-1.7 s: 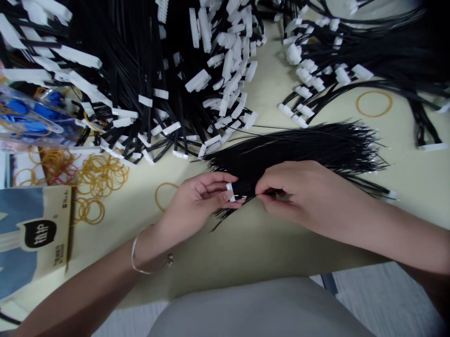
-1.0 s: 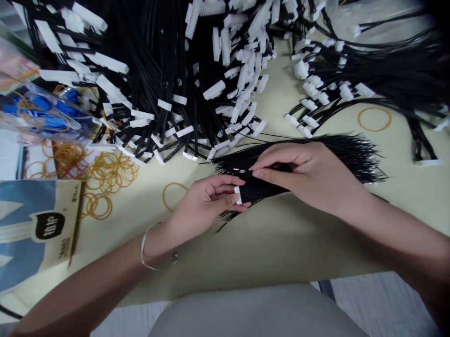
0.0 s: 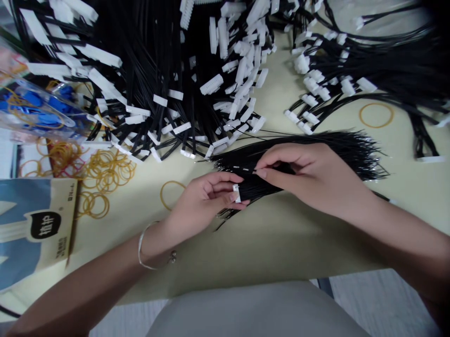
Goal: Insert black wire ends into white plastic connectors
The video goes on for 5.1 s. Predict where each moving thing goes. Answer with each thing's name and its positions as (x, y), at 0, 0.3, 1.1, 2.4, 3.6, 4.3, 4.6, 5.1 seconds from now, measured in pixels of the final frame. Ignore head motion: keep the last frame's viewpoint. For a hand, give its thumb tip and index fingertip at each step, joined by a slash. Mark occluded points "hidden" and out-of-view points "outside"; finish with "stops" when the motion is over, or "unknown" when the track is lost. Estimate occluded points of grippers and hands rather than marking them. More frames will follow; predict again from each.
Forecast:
black wire harness with white connectors: (237, 193) (236, 193) (236, 193) (236, 193) (237, 206) hidden hidden hidden
bundle of loose black wires: (302, 150) (302, 150) (302, 150) (302, 150) (302, 150) (302, 150) (302, 150) (316, 158)
few black wires with metal tips: (253, 171) (260, 195) (257, 196) (246, 198) hidden hidden hidden hidden
left hand: (244, 194)/(243, 182) (244, 193)/(242, 181) (242, 193)/(242, 182) (243, 195)/(243, 183) (250, 190)/(244, 192) (314, 209)/(321, 130) (313, 175)/(304, 133) (304, 173)/(302, 138)
right hand: (263, 174)/(257, 178) (273, 194)/(265, 203) (267, 196)/(263, 207) (251, 197)/(249, 203) (259, 201)/(253, 199) unknown

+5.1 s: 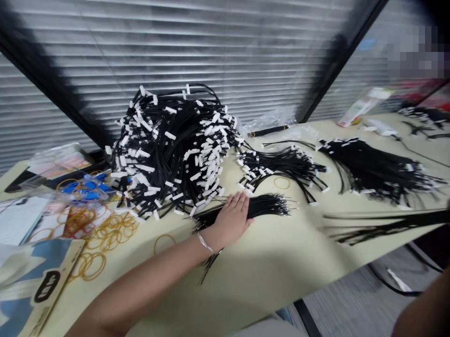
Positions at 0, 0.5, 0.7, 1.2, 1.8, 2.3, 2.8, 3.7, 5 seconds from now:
bundle of loose black wires: (250, 208) (255, 234) (246, 237) (243, 236) (246, 238) (244, 237) stops
left hand: (253, 219)/(248, 198) (258, 253)/(256, 224) (235, 271)/(227, 224) (222, 255)/(219, 237) (200, 309)/(194, 243) (167, 254)/(166, 224) (143, 245)/(144, 243) (171, 274)/(172, 234) (158, 233)/(174, 219)

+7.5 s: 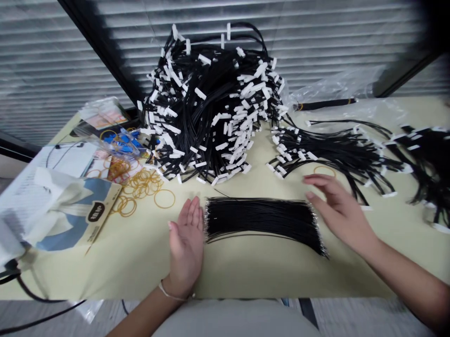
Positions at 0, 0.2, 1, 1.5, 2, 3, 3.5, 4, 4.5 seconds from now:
black wire harness with white connectors: hidden hidden (296, 160) (385, 87) (244, 175) (234, 177) stops
left hand: (168, 218)/(193, 201) (161, 213)/(187, 199) (240, 101)/(251, 113) (263, 155)/(267, 131) (249, 180)/(246, 178) (237, 177)/(235, 176) stops

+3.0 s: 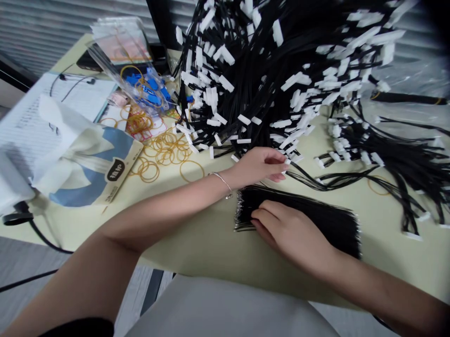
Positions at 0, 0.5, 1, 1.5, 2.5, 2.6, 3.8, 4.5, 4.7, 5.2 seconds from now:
black wire harness with white connectors: (287, 166) (287, 166) (286, 166) (286, 167) (265, 174) (262, 183) (263, 188) stops
few black wires with metal tips: hidden hidden (252, 211) (253, 215) (291, 192) (289, 194) (275, 196) stops
left hand: (292, 168)/(289, 165) (291, 168)/(288, 166) (292, 168)/(288, 166) (291, 168)/(288, 168) (270, 174)/(273, 169) (269, 183)/(268, 178) (270, 189)/(267, 185) stops
right hand: (259, 222)/(254, 222) (260, 214)/(256, 215) (259, 215)/(256, 218) (259, 216)/(254, 219) (295, 196)/(291, 200) (295, 199)/(289, 205) (282, 200)/(279, 205) stops

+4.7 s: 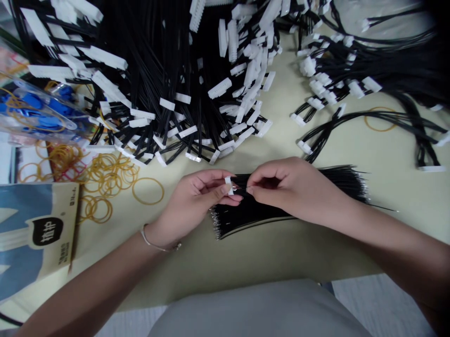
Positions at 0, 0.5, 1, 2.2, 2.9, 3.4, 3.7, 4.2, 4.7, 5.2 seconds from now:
few black wires with metal tips: hidden hidden hidden hidden hidden hidden hidden hidden (231, 214) (251, 189)
right hand: (253, 191)/(249, 197) (254, 193)/(250, 199) (253, 192)/(248, 197) (242, 189)/(241, 196) (236, 227)/(238, 231) (239, 216)/(236, 219) (235, 219)/(234, 222) (234, 218)/(236, 221) (239, 215)/(234, 219) (258, 194)/(256, 203)

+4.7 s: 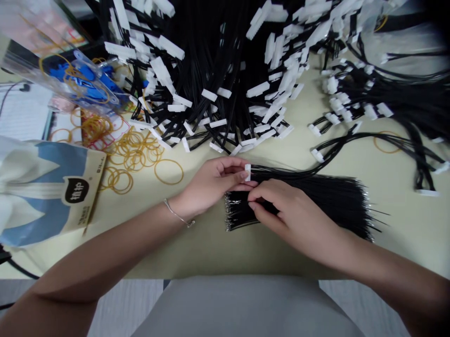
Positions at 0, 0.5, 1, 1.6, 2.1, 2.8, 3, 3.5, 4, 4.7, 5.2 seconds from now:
black wire harness with white connectors: (247, 172) (247, 174) (248, 175) (249, 177) (249, 176) (250, 177) (250, 177) (251, 180) (253, 181) (249, 176) (246, 175)
few black wires with metal tips: (247, 201) (270, 181) (267, 179) (264, 179) (263, 177) (264, 178) (262, 178) (261, 179) (260, 179) hidden hidden
left hand: (250, 174)/(251, 167) (253, 174)/(253, 168) (253, 176)/(254, 170) (254, 178)/(254, 171) (254, 177)/(256, 172) (255, 177)/(254, 171) (255, 179)/(256, 173) (256, 181)/(259, 174) (255, 179)/(258, 177) (256, 176)/(254, 172) (255, 175)/(252, 171)
right hand: (255, 203)/(250, 206) (276, 186)/(273, 193) (274, 182)/(271, 189) (271, 182)/(266, 188) (270, 179)/(265, 185) (272, 181)/(265, 187) (270, 181)/(265, 188) (267, 180)/(261, 187) (267, 179)/(263, 185) (265, 187)/(262, 186) (252, 200)/(252, 202)

